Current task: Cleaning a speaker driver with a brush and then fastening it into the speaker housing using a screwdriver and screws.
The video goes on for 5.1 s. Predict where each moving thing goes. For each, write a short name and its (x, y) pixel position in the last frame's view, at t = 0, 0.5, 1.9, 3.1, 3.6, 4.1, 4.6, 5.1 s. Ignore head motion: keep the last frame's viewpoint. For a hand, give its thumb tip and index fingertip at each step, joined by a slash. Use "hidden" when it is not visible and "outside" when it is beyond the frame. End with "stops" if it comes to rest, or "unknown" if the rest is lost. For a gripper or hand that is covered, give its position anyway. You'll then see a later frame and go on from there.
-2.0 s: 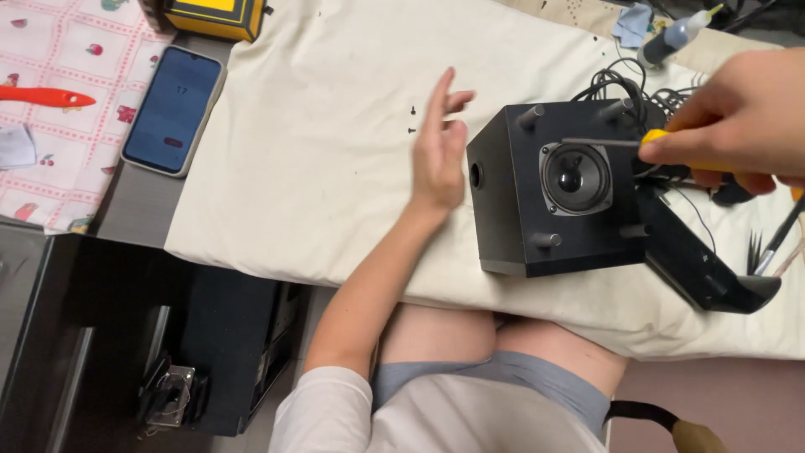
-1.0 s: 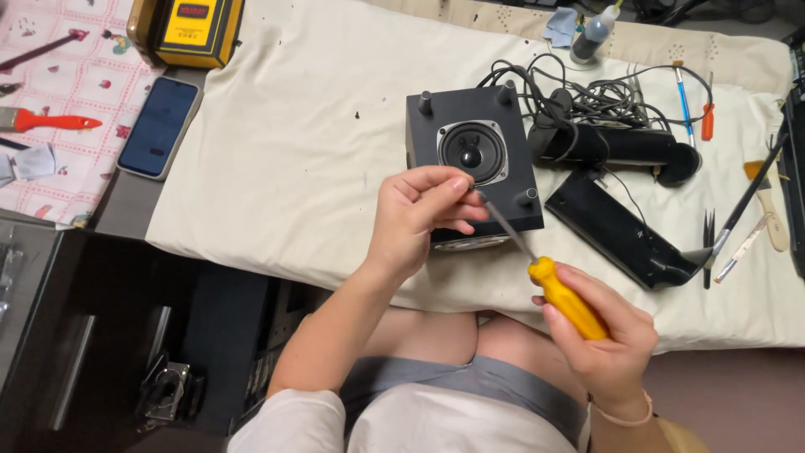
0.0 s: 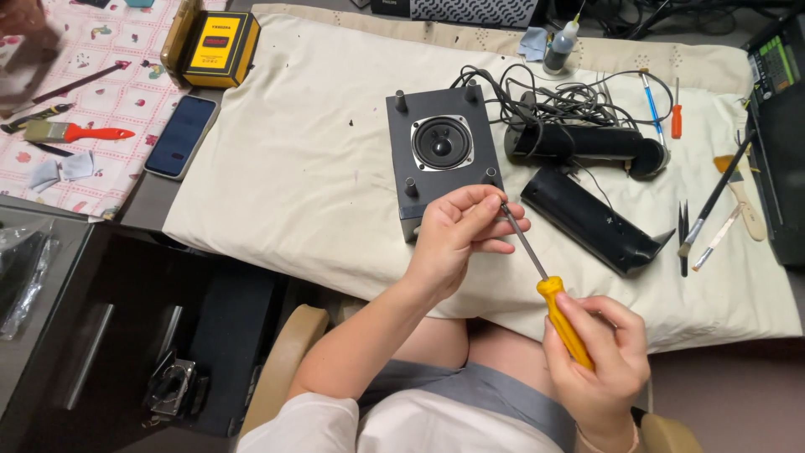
yellow-handled screwdriver: (552, 292) (604, 342) (529, 113) (525, 94) (529, 109) (519, 114) (520, 110) (520, 89)
small black screw: (502, 203) hidden (445, 96) (441, 93) (445, 101) (449, 109) (450, 104) (447, 101)
left hand: (498, 197)/(506, 199) (532, 232)/(532, 232) (431, 159)/(429, 147) (433, 164)/(429, 152) (447, 120)/(459, 103) (446, 117)/(457, 116) (448, 115)/(457, 115) (449, 118)/(454, 104)
right hand: (558, 312)/(569, 296) (593, 365)/(670, 377) (542, 112)/(588, 95) (543, 84)/(583, 78) (549, 96)/(580, 97) (535, 107)/(569, 112) (538, 104)/(572, 105) (536, 74)/(570, 67)

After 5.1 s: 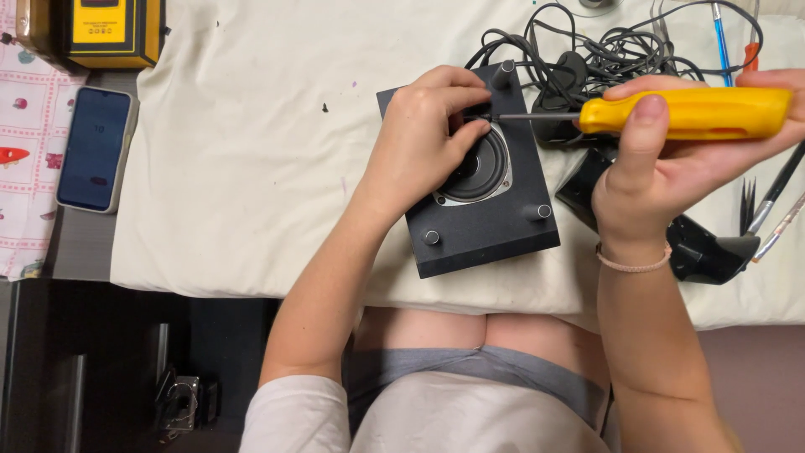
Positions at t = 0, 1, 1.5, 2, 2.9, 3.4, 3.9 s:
yellow-handled screwdriver: (629, 116) (631, 114) (628, 117) (627, 121) (637, 106) (671, 110) (699, 165)
left hand: (483, 125)/(490, 103) (484, 116)/(488, 114) (485, 115)/(491, 111) (488, 116)/(492, 113) (459, 118)/(491, 84) (502, 121)/(505, 119) (486, 95)/(505, 82)
right hand: (666, 93)/(740, 87) (686, 94)/(742, 90) (686, 99)/(723, 97) (680, 101)/(726, 104) (710, 79)/(750, 59) (751, 101)/(764, 89) (787, 168)/(739, 157)

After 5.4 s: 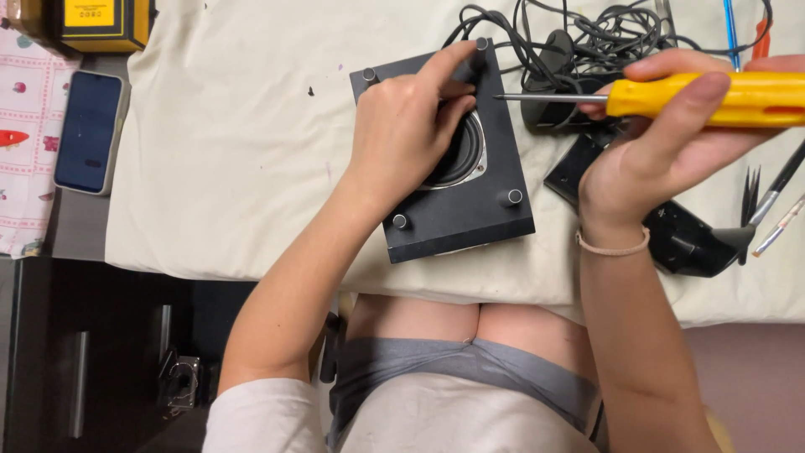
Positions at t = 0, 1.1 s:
yellow-handled screwdriver: (648, 98) (589, 26)
right hand: (726, 81)/(786, 57) outside

